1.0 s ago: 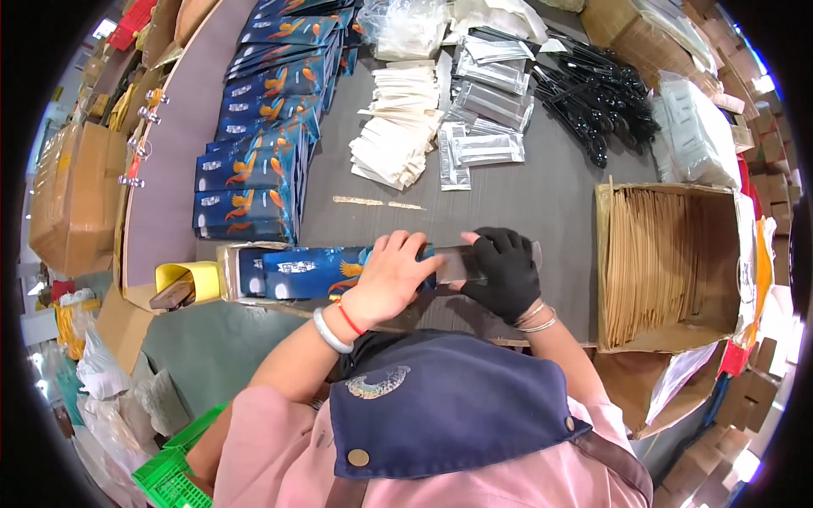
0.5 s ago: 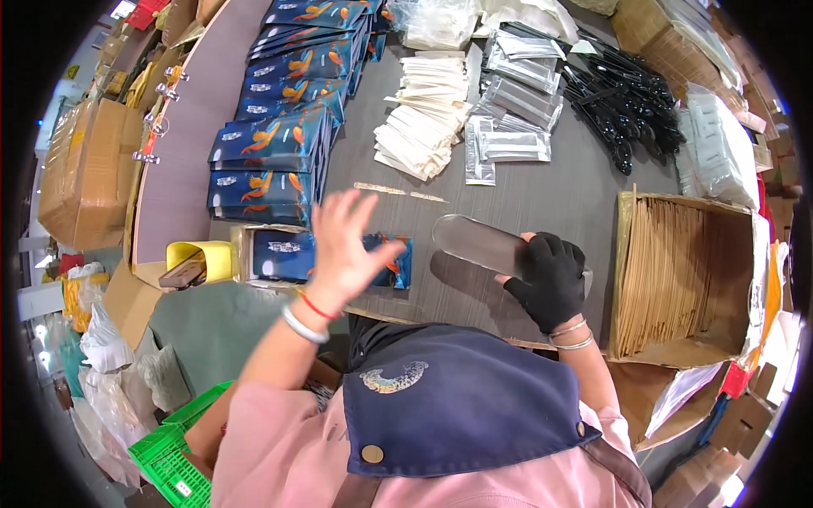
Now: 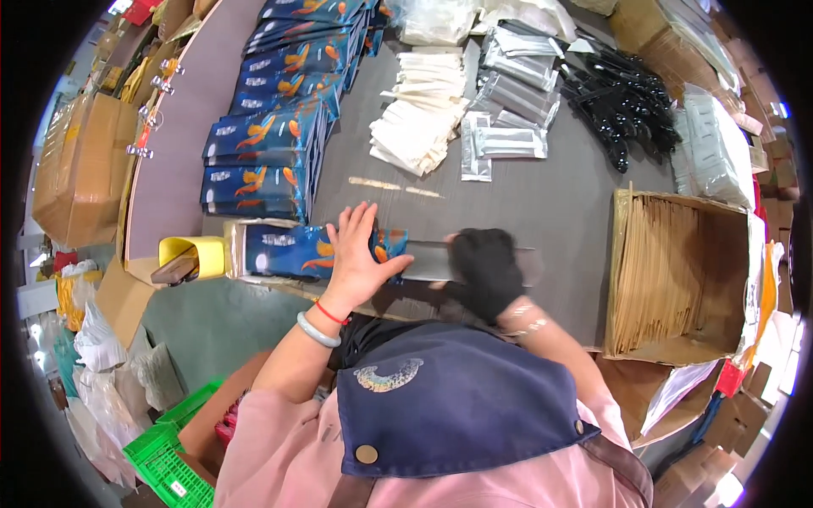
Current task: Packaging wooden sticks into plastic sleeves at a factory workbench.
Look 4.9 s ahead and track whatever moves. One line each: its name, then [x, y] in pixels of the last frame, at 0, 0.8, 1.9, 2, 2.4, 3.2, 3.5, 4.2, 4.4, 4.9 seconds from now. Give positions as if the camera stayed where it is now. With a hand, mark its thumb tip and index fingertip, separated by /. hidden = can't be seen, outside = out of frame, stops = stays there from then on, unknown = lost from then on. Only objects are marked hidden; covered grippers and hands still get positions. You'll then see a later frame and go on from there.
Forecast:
flat metal guide plate: [451, 263] [456, 264] [456, 264] [456, 264] [456, 264] [456, 264] [456, 264] [456, 264] [465, 263] [494, 259]
blue printed plastic sleeve: [320, 251] [320, 251] [320, 251] [320, 251] [320, 251] [320, 251] [320, 251] [344, 254] [341, 256] [257, 136]
silver and clear packet: hidden hidden [477, 177] [476, 179] [485, 178] [495, 182] [455, 265] hidden hidden hidden
bunch of silver packets: [518, 63] [503, 64] [494, 133] stops
pair of wooden sticks: hidden hidden hidden hidden hidden [689, 263] [514, 237] hidden hidden hidden
left hand: [403, 260]/[372, 208] [383, 186]/[382, 170] [394, 176]/[388, 171] [394, 181]/[388, 176] [463, 180]/[461, 169] [477, 190]/[473, 181] [438, 273]/[441, 250] [426, 285]/[443, 236] [416, 278]/[441, 257] [401, 255]/[370, 207]
right hand: [444, 287]/[453, 244] [487, 86]/[510, 51] [517, 226]/[523, 188] [559, 236]/[570, 208] [639, 296]/[650, 294] [660, 307]/[665, 304] [566, 268]/[564, 255] [451, 270]/[459, 250] [460, 284]/[473, 243] [492, 287]/[511, 246]

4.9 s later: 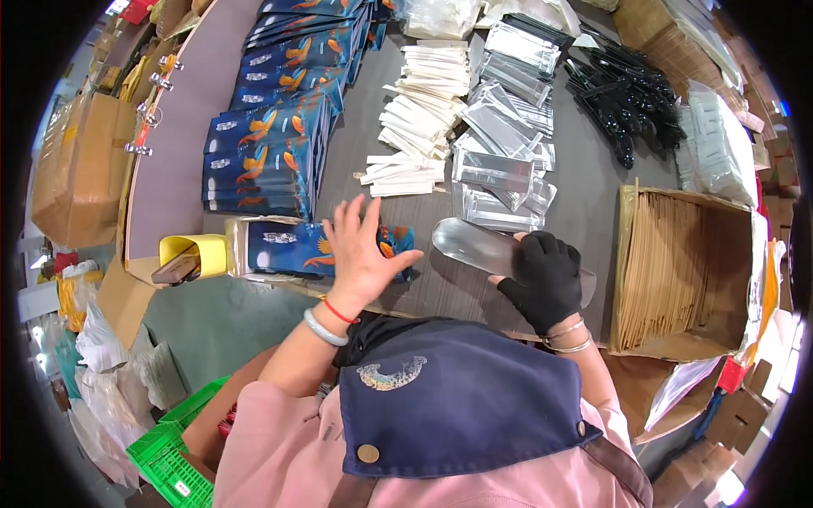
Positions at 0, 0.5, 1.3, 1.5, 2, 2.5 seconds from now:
flat metal guide plate: [502, 254] [465, 266] [465, 259] stops
silver and clear packet: [493, 173] [493, 173] [493, 173] [490, 178] [502, 185] [455, 258]
left hand: [407, 249]/[375, 200] [414, 259]/[378, 205] [387, 168]/[386, 169] [443, 175]/[439, 170] [481, 197]/[474, 190] [405, 271]/[407, 230]
right hand: [500, 281]/[519, 240] [461, 288]/[474, 244] [639, 303]/[649, 300] [638, 299]/[644, 298] [653, 306]/[663, 297] [540, 268]/[537, 256]

